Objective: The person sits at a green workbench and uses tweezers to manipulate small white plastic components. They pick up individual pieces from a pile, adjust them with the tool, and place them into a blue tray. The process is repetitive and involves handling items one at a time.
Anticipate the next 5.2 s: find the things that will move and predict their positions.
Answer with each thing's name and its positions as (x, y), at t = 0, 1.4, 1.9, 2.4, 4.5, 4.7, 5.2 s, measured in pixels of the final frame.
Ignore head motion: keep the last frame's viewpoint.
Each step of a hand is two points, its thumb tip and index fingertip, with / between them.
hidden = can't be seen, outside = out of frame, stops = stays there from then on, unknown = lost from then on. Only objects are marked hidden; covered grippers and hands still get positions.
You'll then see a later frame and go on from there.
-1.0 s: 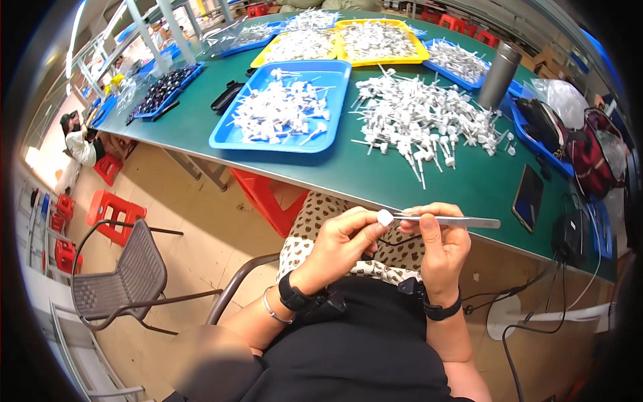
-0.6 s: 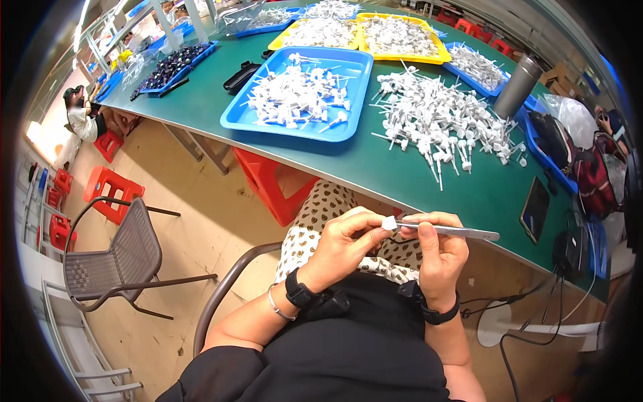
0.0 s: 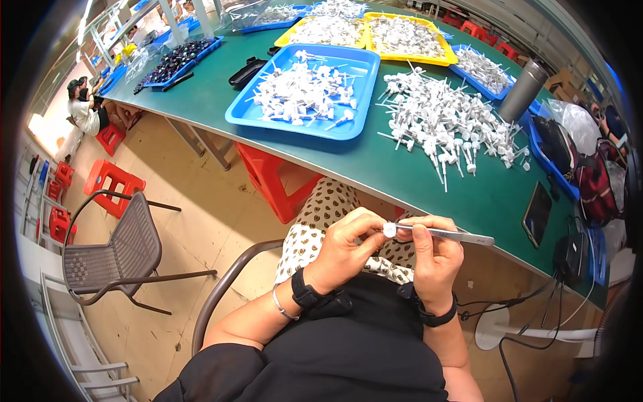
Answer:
right hand: (415, 226)/(414, 222) (405, 230)/(404, 229) (408, 227)/(407, 224) (413, 225)/(411, 222) (407, 228)/(406, 224) (407, 227)/(404, 225) (402, 228)/(402, 229)

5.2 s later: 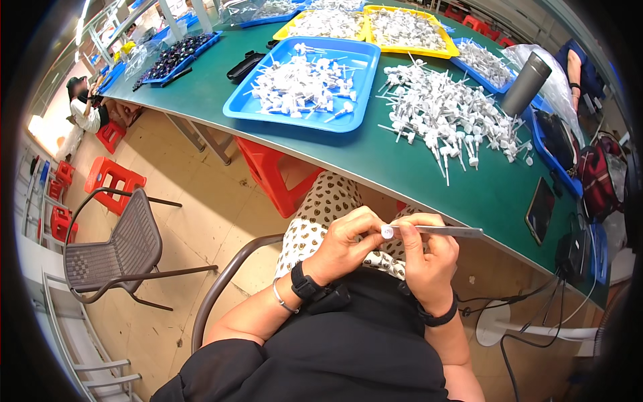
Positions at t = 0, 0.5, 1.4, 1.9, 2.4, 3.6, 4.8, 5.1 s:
metal tweezers: (437, 230) (434, 233) (433, 235) (433, 233) (435, 227) (451, 220) (440, 239) (435, 239)
right hand: (403, 223)/(403, 223) (399, 225)/(401, 226) (399, 228)/(401, 222) (399, 225)/(400, 222) (402, 223)/(400, 224) (427, 215)/(427, 209) (407, 228)/(411, 223) (400, 228)/(406, 224)

